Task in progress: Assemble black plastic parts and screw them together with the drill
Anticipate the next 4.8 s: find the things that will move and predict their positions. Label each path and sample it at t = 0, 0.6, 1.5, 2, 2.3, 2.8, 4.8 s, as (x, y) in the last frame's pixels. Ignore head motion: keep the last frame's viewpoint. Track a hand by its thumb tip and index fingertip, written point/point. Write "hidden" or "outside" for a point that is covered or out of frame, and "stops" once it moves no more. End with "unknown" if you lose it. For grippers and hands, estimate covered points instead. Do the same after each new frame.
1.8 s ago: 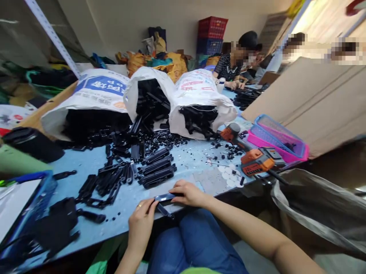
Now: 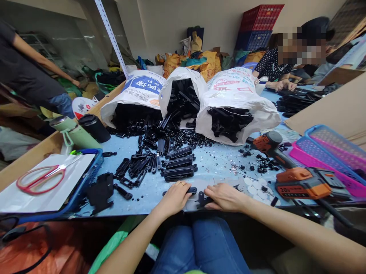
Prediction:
black plastic forked arm: (205, 199) (206, 201) (210, 195) (219, 195) (219, 195) (219, 195) (211, 193)
left hand: (191, 194)/(194, 187) (200, 211)/(194, 189) (202, 190)/(198, 174) (187, 142)/(185, 140) (179, 148)/(178, 148) (173, 185)/(171, 188) (178, 188)/(179, 187)
right hand: (205, 204)/(207, 196) (201, 205)/(206, 200) (205, 198)/(208, 193) (229, 160)/(229, 157) (234, 154)/(234, 153) (205, 186)/(203, 186) (207, 200)/(204, 186)

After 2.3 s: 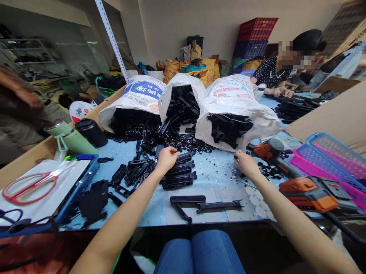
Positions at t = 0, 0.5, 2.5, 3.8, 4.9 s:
black plastic channel bar: (188, 199) (188, 199) (189, 198) (198, 202) (190, 209)
black plastic forked arm: (220, 205) (220, 205) (211, 202) (218, 199) (200, 208)
left hand: (178, 154)/(177, 155) (171, 195)/(170, 198) (177, 198)/(177, 197) (206, 219)/(197, 199) (196, 225)/(189, 199)
right hand: (235, 161)/(234, 160) (205, 197)/(203, 196) (207, 212)/(204, 197) (211, 212)/(204, 200) (172, 192)/(169, 168)

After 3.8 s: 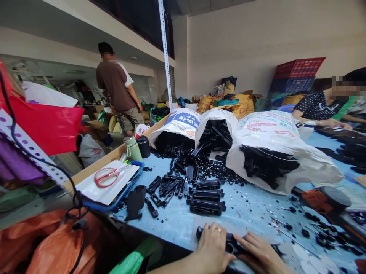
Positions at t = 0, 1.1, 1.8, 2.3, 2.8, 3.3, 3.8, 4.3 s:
black plastic channel bar: (226, 238) (217, 242) (221, 227) (212, 206) stops
black plastic forked arm: (252, 250) (228, 251) (230, 229) hidden hidden hidden hidden hidden
black plastic channel bar: hidden hidden hidden (207, 155) (217, 177) (237, 222) (230, 229) (221, 223)
short black plastic link: (147, 169) (147, 169) (147, 169) (147, 169) (167, 190) (201, 226) (209, 223) (211, 216)
left hand: (237, 262)/(227, 234) (225, 263)/(217, 230) (220, 227)/(224, 216) (176, 171)/(176, 167) (163, 164)/(162, 162) (199, 235)/(202, 223) (208, 226)/(213, 218) (213, 222)/(214, 210)
right hand: (244, 258)/(234, 238) (201, 216)/(199, 190) (203, 187)/(204, 178) (202, 158)/(204, 158) (219, 187)/(216, 180) (229, 226)/(227, 222) (234, 233)/(229, 228) (224, 232)/(218, 212)

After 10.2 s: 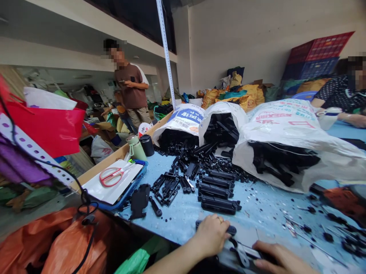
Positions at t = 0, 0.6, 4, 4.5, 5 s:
black plastic channel bar: (224, 229) (218, 229) hidden hidden (212, 232)
short black plastic link: hidden (212, 252) hidden hidden (208, 243)
black plastic forked arm: (252, 255) (256, 252) (258, 245) stops

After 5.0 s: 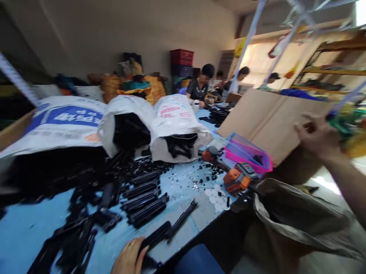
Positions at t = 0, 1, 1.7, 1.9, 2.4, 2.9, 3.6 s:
left hand: (145, 249)/(147, 241) (128, 176)/(127, 174) (129, 181)/(126, 181) (130, 187)/(127, 187) unknown
right hand: (296, 128)/(304, 118) (169, 198)/(166, 196) (155, 167)/(156, 165) (155, 167)/(157, 165) (214, 158)/(214, 154) unknown

